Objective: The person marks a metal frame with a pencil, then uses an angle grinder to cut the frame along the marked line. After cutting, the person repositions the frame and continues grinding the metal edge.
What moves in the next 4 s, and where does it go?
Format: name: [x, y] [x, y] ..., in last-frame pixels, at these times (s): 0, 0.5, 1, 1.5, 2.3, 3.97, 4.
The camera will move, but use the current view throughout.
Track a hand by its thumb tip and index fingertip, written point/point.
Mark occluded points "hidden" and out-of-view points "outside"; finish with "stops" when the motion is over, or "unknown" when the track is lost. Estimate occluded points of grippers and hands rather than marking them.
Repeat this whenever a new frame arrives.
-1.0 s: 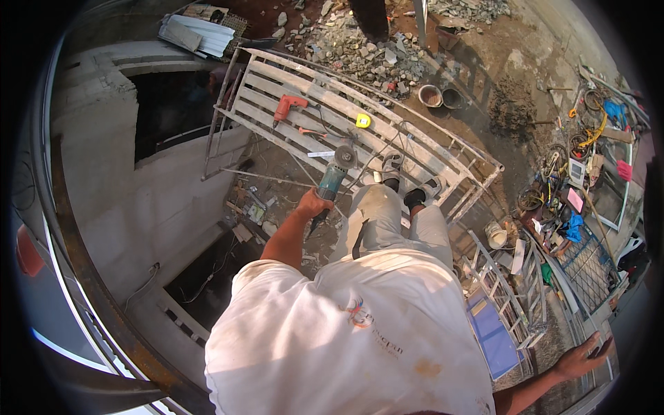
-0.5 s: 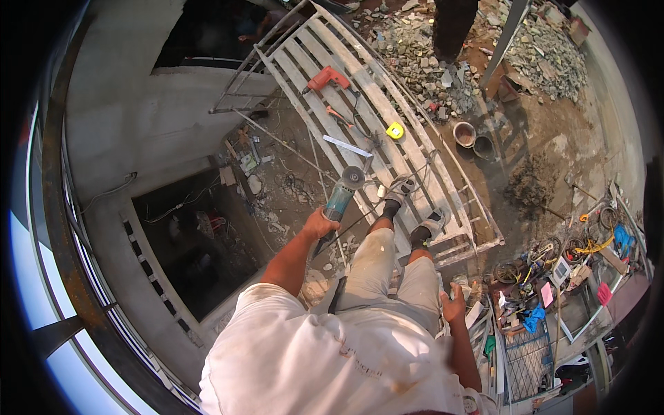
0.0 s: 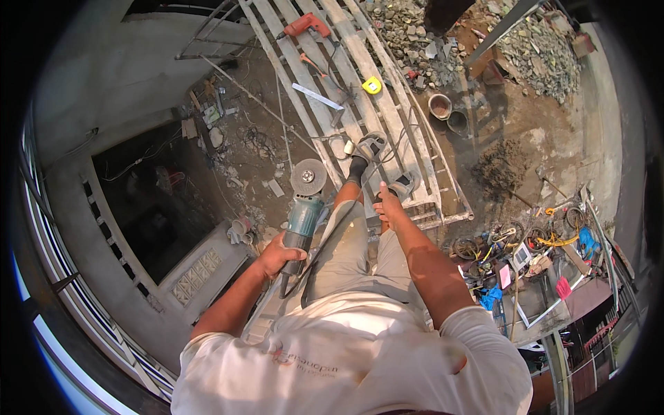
teal angle grinder: [304, 216] [319, 189] [361, 135] [372, 127] [358, 125] stops
left hand: [304, 254]/[305, 236] [322, 224]/[315, 203] [353, 155]/[349, 139] [359, 142]/[358, 126] [356, 143]/[352, 127] [67, 323]/[70, 336] [68, 322]/[70, 335]
right hand: [380, 186]/[379, 196] [387, 178]/[389, 173] [402, 269]/[413, 250] [395, 273]/[407, 256] [403, 259]/[411, 239] [441, 196]/[449, 177] [441, 196]/[450, 177]

